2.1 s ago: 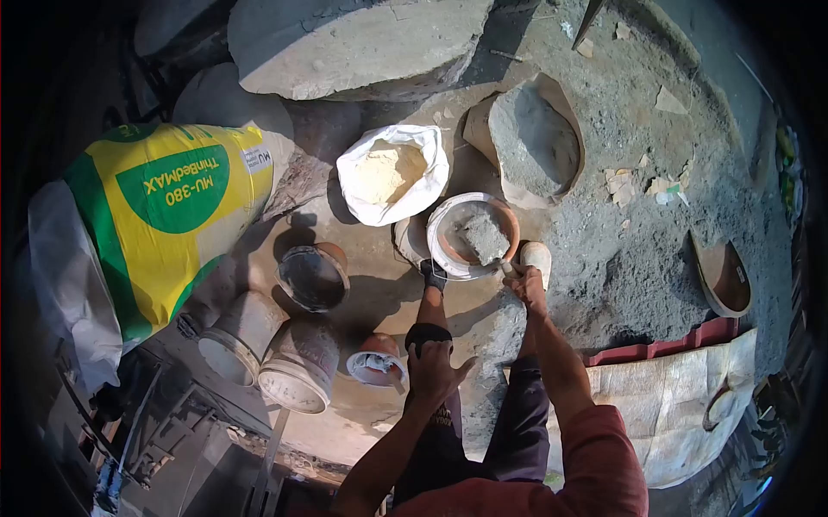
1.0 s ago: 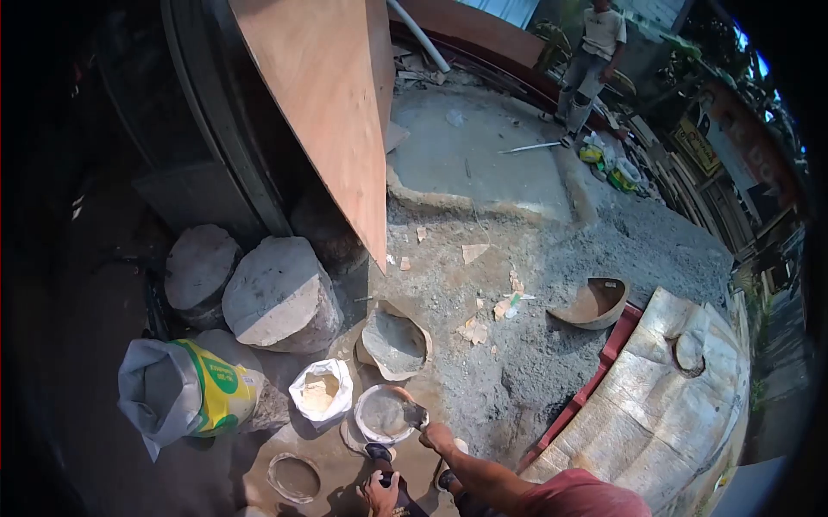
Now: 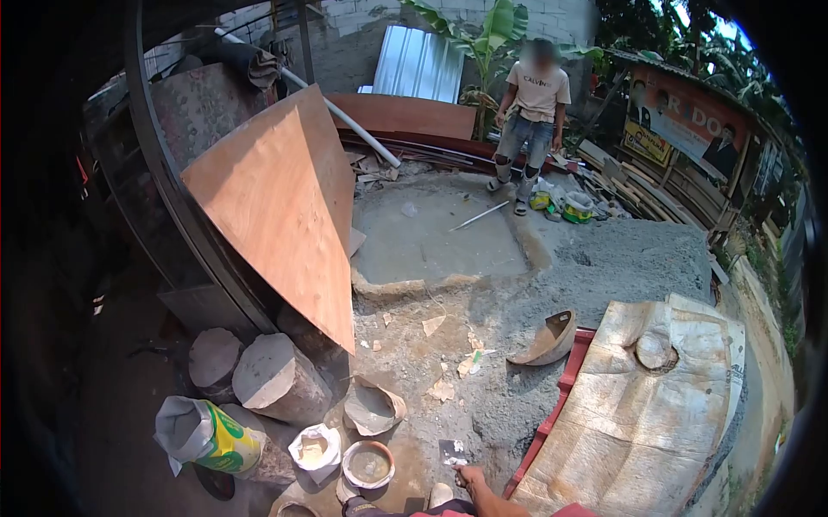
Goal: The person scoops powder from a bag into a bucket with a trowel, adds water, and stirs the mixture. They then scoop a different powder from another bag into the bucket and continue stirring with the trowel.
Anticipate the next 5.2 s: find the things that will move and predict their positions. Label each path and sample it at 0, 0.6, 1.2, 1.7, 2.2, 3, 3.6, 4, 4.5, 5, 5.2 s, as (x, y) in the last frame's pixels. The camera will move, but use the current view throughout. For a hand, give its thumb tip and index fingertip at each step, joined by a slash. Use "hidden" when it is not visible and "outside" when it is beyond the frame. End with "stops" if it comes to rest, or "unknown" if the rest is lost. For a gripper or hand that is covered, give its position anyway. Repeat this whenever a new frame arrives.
left hand: (356, 513)/outside (349, 514)/outside outside outside outside outside outside outside outside stops

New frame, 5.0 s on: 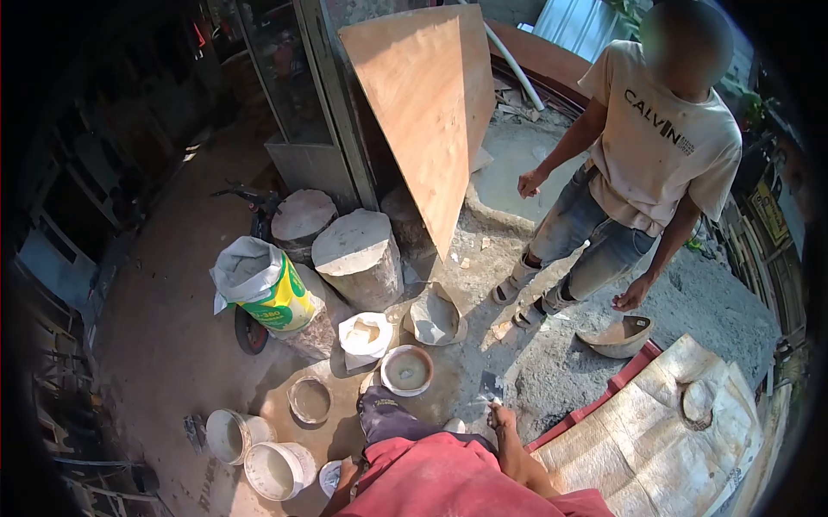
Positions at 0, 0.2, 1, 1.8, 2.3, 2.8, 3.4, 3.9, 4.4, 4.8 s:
metal trowel with wooden handle: (492, 389) (495, 390) (495, 387) hidden hidden (458, 365) (369, 326) (368, 322) (366, 320) (372, 332)
left hand: (363, 455)/(361, 457) (361, 458)/(358, 460) (363, 373)/(364, 369) (726, 490)/(748, 400) (648, 476)/(679, 294) (323, 354)/(327, 357) (365, 407)/(346, 395) (358, 397)/(344, 391) (354, 377)/(347, 376) (363, 313)/(361, 314)
right hand: (489, 400)/(491, 405) (491, 400)/(493, 406) (489, 399)/(493, 405) (490, 395)/(495, 401) (488, 396)/(492, 402) (462, 376)/(464, 389) (380, 342)/(382, 341) (372, 336)/(373, 325) (369, 337)/(370, 328) (365, 347)/(370, 339)

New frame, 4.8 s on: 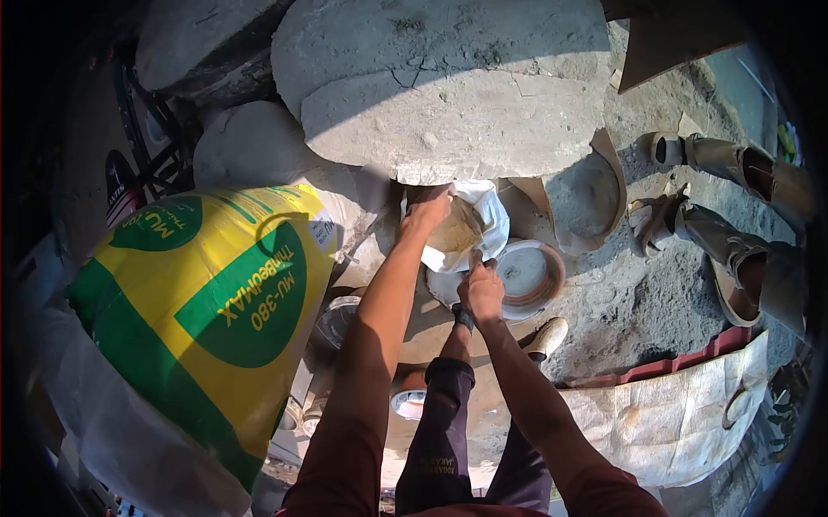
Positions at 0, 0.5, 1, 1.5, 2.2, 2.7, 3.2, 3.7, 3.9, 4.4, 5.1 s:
metal trowel with wooden handle: (476, 233) (477, 233) (472, 229) (476, 227) (514, 270) (591, 251) (618, 192) (607, 207) (600, 211) (588, 213) (578, 199)
left hand: (452, 188)/(442, 182) (439, 188)/(442, 174) (433, 191)/(441, 187) (436, 190)/(441, 182) (457, 354)/(448, 337) (463, 364)/(456, 345) (457, 343)/(445, 328) (523, 371)/(501, 360) (535, 377)/(513, 367) (540, 381)/(521, 375) (538, 381)/(522, 372)
right hand: (468, 275)/(474, 251) (465, 268)/(480, 244) (469, 254)/(472, 238) (478, 260)/(480, 237) (523, 332)/(532, 309) (562, 297)/(582, 284) (618, 225)/(620, 220) (601, 236)/(604, 229) (599, 238)/(603, 228) (591, 232)/(591, 225) (580, 217)/(582, 219)

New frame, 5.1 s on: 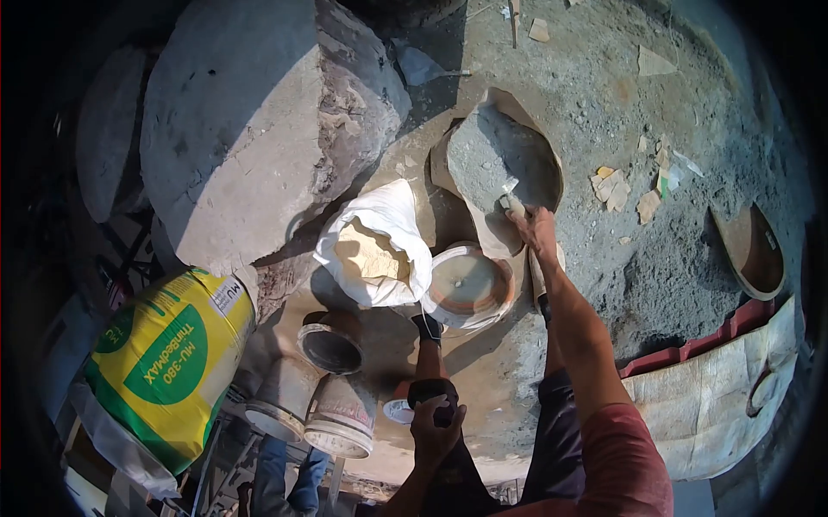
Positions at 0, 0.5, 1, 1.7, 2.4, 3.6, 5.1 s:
metal trowel with wooden handle: (506, 187) (493, 171) (484, 165) (504, 180) (488, 296) (481, 295) (473, 324)
right hand: (511, 209)/(518, 209) (496, 193)/(505, 190) (497, 193)/(502, 192) (532, 223)/(533, 217) (532, 321)/(534, 308) (510, 320)/(517, 310) (508, 340)/(513, 348)

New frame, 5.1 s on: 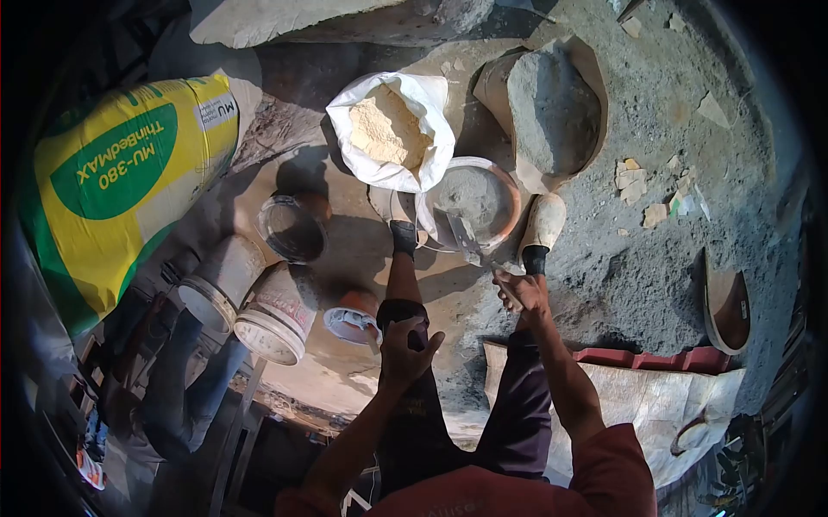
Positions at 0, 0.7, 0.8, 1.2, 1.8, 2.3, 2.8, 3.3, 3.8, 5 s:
metal trowel with wooden handle: (468, 240) (583, 145) (595, 135) (570, 99) (547, 119) (543, 121) (525, 105) (536, 107) (550, 151) (466, 233)
left hand: (440, 336)/(421, 320) (438, 330)/(420, 317) (438, 330)/(420, 317) (438, 329)/(420, 316) (432, 327)/(417, 314) (432, 327)/(418, 312) (437, 327)/(422, 311) (436, 329)/(420, 313) (421, 325)/(401, 304) (436, 388)/(416, 361)
right hand: (501, 270)/(500, 281) (571, 197)/(585, 180) (578, 182)/(596, 162) (576, 159)/(583, 133) (547, 156)/(556, 150) (540, 158)/(547, 148) (525, 138)/(532, 130) (541, 156)/(541, 147) (554, 216)/(554, 209) (476, 261)/(481, 268)

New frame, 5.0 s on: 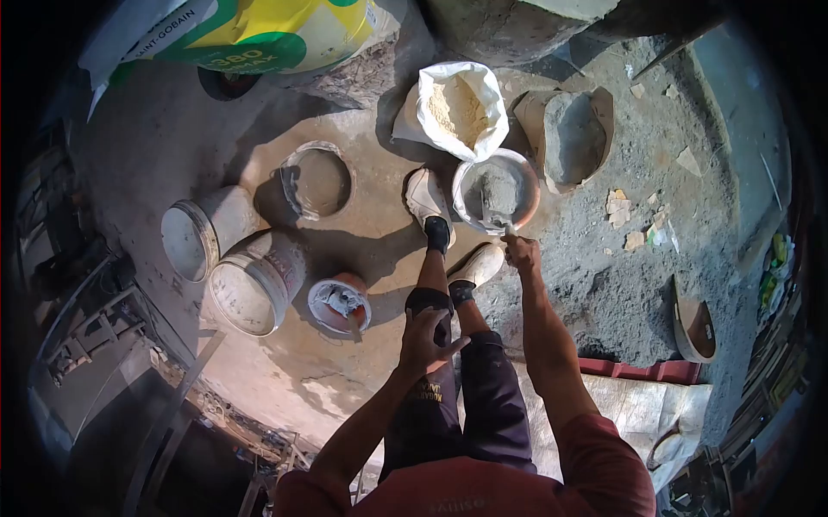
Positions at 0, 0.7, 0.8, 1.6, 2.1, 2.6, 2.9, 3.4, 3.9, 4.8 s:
metal trowel with wooden handle: (499, 207) (495, 201) (494, 202) (498, 200) (495, 196) (501, 202) (523, 205) (515, 149) (472, 101) (450, 132)
left hand: (467, 337)/(447, 308) (476, 323)/(449, 298) (477, 322)/(450, 296) (489, 313)/(457, 290) (498, 301)/(462, 278) (451, 300)/(435, 275) (474, 293)/(448, 276) (468, 267)/(449, 256) (434, 106)/(410, 97) (409, 115)/(417, 91)
right hand: (504, 232)/(506, 241) (512, 210)/(511, 221) (512, 212)/(511, 220) (516, 210)/(521, 199) (512, 216)/(516, 203) (510, 220)/(514, 226) (535, 225)/(533, 230) (527, 198)/(531, 191) (477, 123)/(482, 117) (466, 138)/(455, 141)

